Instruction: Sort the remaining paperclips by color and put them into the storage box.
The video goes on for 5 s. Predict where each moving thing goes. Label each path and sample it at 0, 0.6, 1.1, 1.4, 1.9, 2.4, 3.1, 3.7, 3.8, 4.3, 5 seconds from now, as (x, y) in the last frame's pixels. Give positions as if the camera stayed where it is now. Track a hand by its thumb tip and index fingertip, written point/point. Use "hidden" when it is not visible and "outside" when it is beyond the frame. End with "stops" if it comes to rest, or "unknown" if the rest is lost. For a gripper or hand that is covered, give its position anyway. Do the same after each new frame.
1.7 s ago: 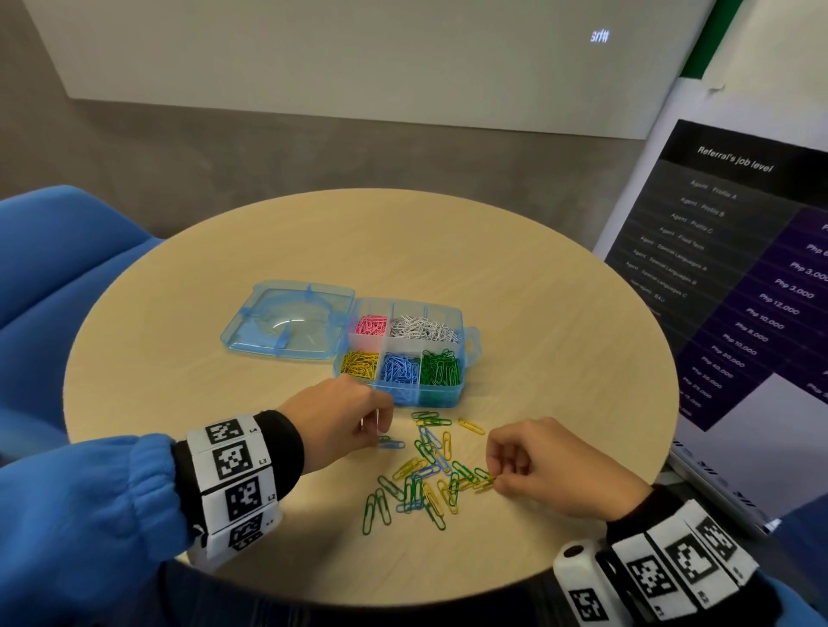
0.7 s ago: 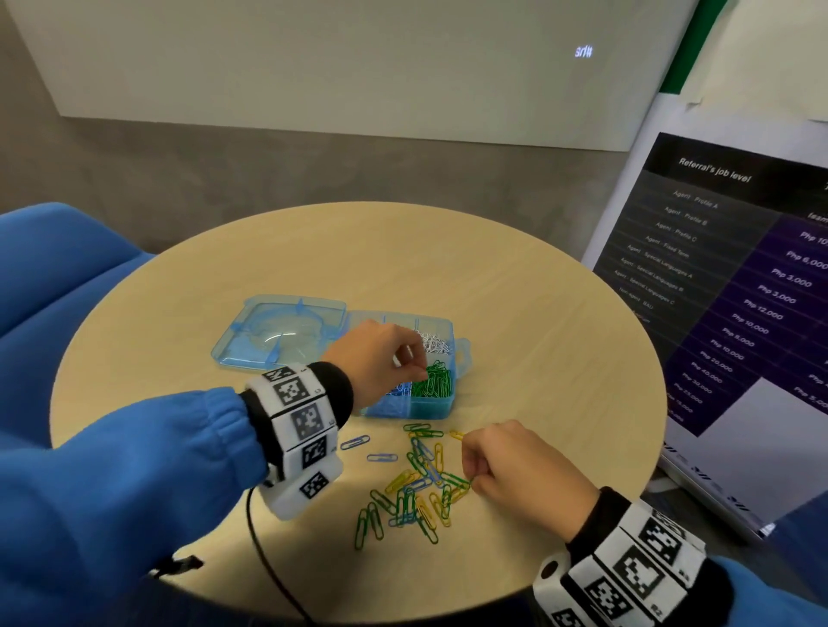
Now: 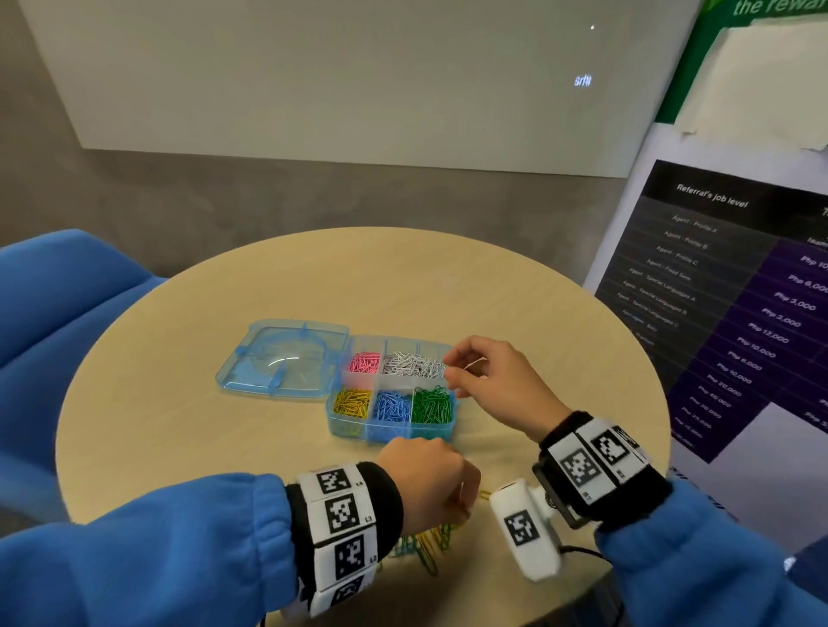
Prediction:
green paperclips: (423, 457) (423, 457) (423, 457) (423, 457) (423, 457) (434, 472) (439, 426) hidden hidden hidden hidden
green paperclip: (359, 559) (359, 559) (359, 559) (359, 559) (359, 559) (359, 559) (359, 559) (359, 559) (359, 559) (358, 571) (363, 539)
left hand: (470, 510)/(473, 502) (455, 505)/(454, 501) (434, 403)/(440, 399) (424, 433)/(440, 428) (389, 491)/(428, 473) (396, 489)/(421, 480) (407, 477)/(398, 473) (424, 389)/(416, 390) (404, 435)/(393, 429) (401, 572)/(355, 528) (359, 529)/(360, 530)
right hand: (447, 371)/(445, 369) (506, 439)/(497, 439) (516, 439)/(506, 443) (497, 462)/(484, 463) (429, 455)/(405, 434) (436, 466)/(439, 461) (445, 430)/(443, 431) (472, 467)/(471, 463) (474, 494)/(470, 488) (418, 545)/(433, 539) (474, 511)/(478, 514)

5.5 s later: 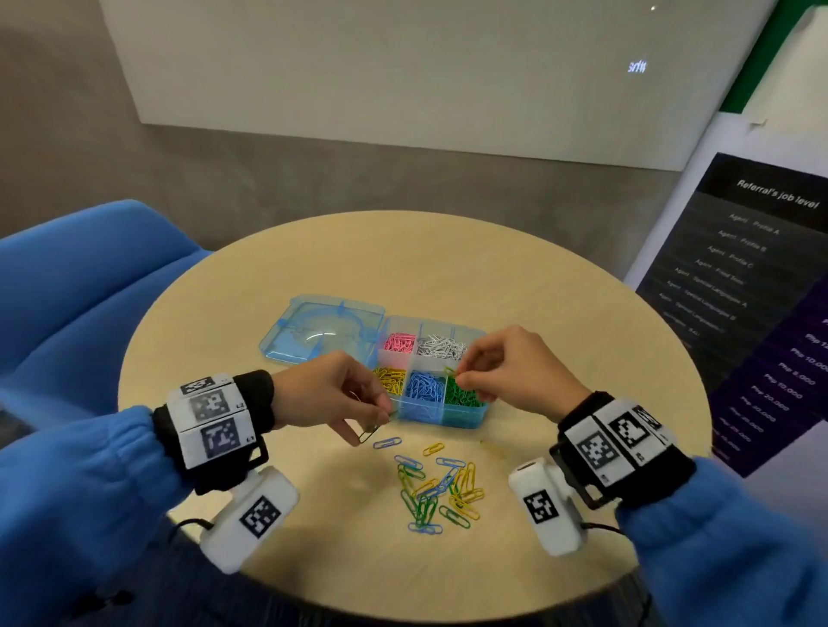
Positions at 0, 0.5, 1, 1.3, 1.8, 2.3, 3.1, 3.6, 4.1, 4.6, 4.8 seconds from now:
bunch of green paperclips: (424, 511) (424, 511) (424, 511) (421, 508) (425, 503) (438, 459) (460, 394) hidden hidden hidden hidden
left hand: (383, 420)/(385, 419) (429, 370)/(430, 369) (416, 497)/(424, 483) (419, 505)/(444, 497) (411, 513)/(415, 500) (402, 504)/(396, 494) (464, 378)/(459, 384) (464, 372)/(465, 375) (408, 458)/(420, 456) (414, 468)/(417, 463) (416, 457)/(414, 453)
right hand: (455, 381)/(457, 379) (478, 357)/(475, 360) (467, 527)/(474, 516) (457, 520)/(466, 517) (454, 498)/(453, 496) (481, 392)/(475, 383) (573, 427)/(562, 423) (562, 447)/(553, 443) (518, 496)/(506, 480) (480, 484)/(474, 487) (452, 472)/(452, 475)

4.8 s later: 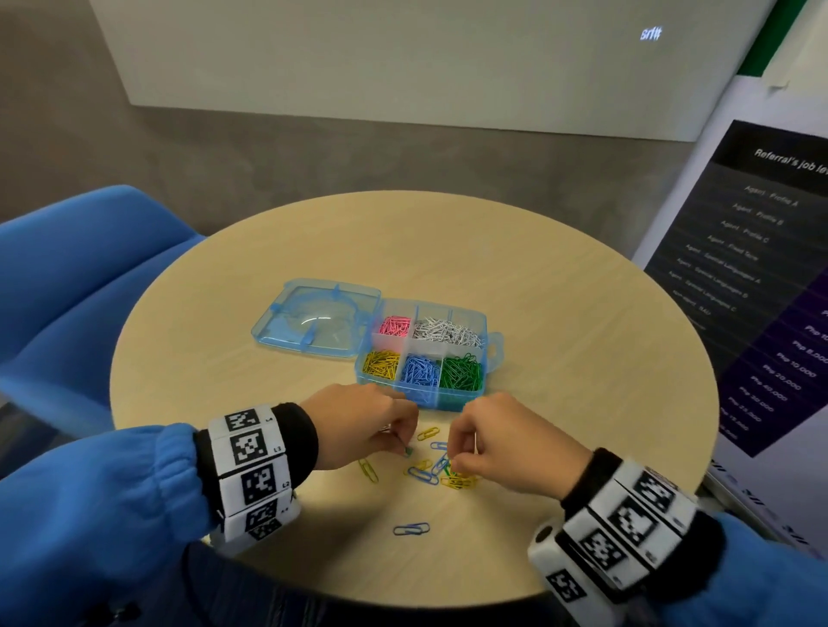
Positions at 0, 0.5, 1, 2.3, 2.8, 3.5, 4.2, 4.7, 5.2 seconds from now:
blue paperclip: (440, 446) (440, 446) (440, 446) (447, 458) (437, 389) hidden hidden hidden hidden
left hand: (409, 443)/(407, 439) (385, 440)/(383, 437) (442, 355)/(440, 356) (390, 435)/(380, 414) (386, 431)/(381, 421) (430, 354)/(428, 342) (419, 529)/(421, 515) (430, 441)/(432, 445) (399, 414)/(362, 409)
right hand: (447, 458)/(446, 461) (439, 476)/(459, 467) (463, 419)/(467, 424) (457, 454)/(446, 445) (438, 391)/(437, 389) (426, 486)/(435, 470) (453, 363)/(453, 366) (527, 421)/(529, 424) (520, 477)/(530, 463)

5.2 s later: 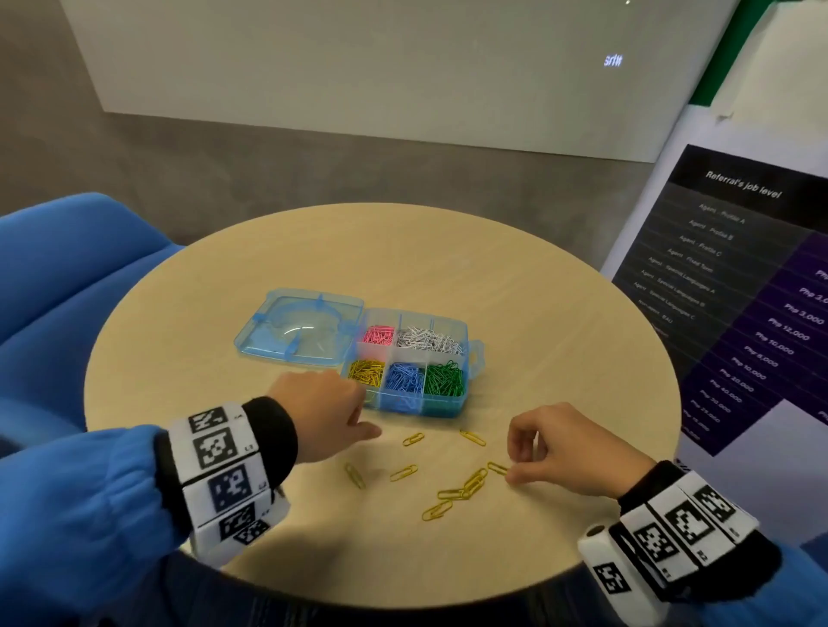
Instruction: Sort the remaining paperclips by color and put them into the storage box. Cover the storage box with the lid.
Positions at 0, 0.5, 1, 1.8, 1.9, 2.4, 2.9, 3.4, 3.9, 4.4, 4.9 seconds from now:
translucent blue lid: (300, 328) (300, 328) (300, 328) (300, 328) (300, 328) (300, 328) (300, 328) (300, 328) (300, 328) (308, 277) (384, 235)
yellow paperclip: (498, 468) (480, 450) hidden hidden hidden hidden hidden hidden hidden hidden hidden
yellow paperclip: (472, 437) (471, 436) (450, 411) (413, 368) (393, 342) hidden hidden hidden hidden hidden hidden
bunch of yellow paperclips: (455, 495) (455, 495) (443, 504) (441, 503) (441, 503) (441, 503) (437, 508) (428, 357) hidden hidden hidden
yellow paperclip: (353, 474) (382, 488) (412, 502) (390, 473) (388, 469) (361, 431) hidden hidden hidden hidden hidden
left hand: (386, 421)/(349, 416) (416, 501)/(423, 446) (422, 517)/(424, 437) (396, 465)/(397, 456) (389, 468)/(389, 457) (358, 422)/(362, 422) (412, 374)/(412, 365) (390, 345)/(392, 346) (318, 355)/(314, 338) (307, 293)/(302, 292) (335, 227)/(337, 236)
right hand: (502, 479)/(512, 465) (468, 463)/(460, 424) (452, 491)/(443, 475) (415, 364)/(412, 363) (395, 334)/(393, 335) (429, 490)/(432, 464) (436, 507)/(439, 503) (425, 362)/(425, 357) (379, 345)/(379, 336) (444, 357)/(438, 359) (445, 311)/(451, 307)

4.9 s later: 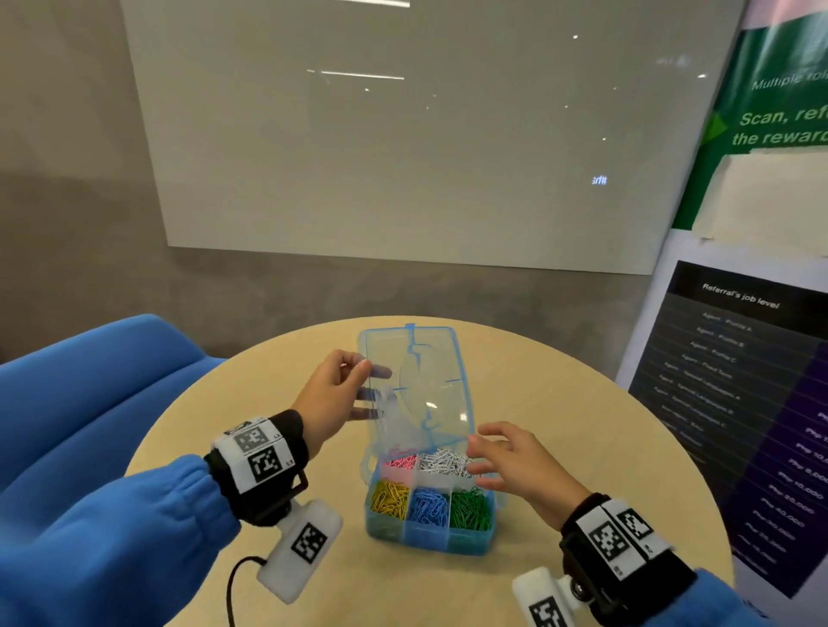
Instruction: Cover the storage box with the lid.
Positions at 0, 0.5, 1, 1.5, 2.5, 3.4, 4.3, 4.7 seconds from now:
translucent blue lid: (417, 385) (444, 429) (435, 470) (431, 468) (422, 469) stops
left hand: (366, 359)/(368, 367) (401, 437)/(386, 415) (407, 518)/(385, 430) (396, 513)/(393, 439) (379, 456)/(388, 439) (367, 455)/(381, 446) (373, 463)/(364, 466) (373, 464)/(363, 469)
right hand: (467, 436)/(473, 429) (500, 433)/(507, 424) (481, 457)/(483, 436) (476, 458)/(475, 444) (466, 462)/(470, 448) (468, 457)/(466, 441) (464, 462)/(474, 465) (467, 461)/(490, 481)

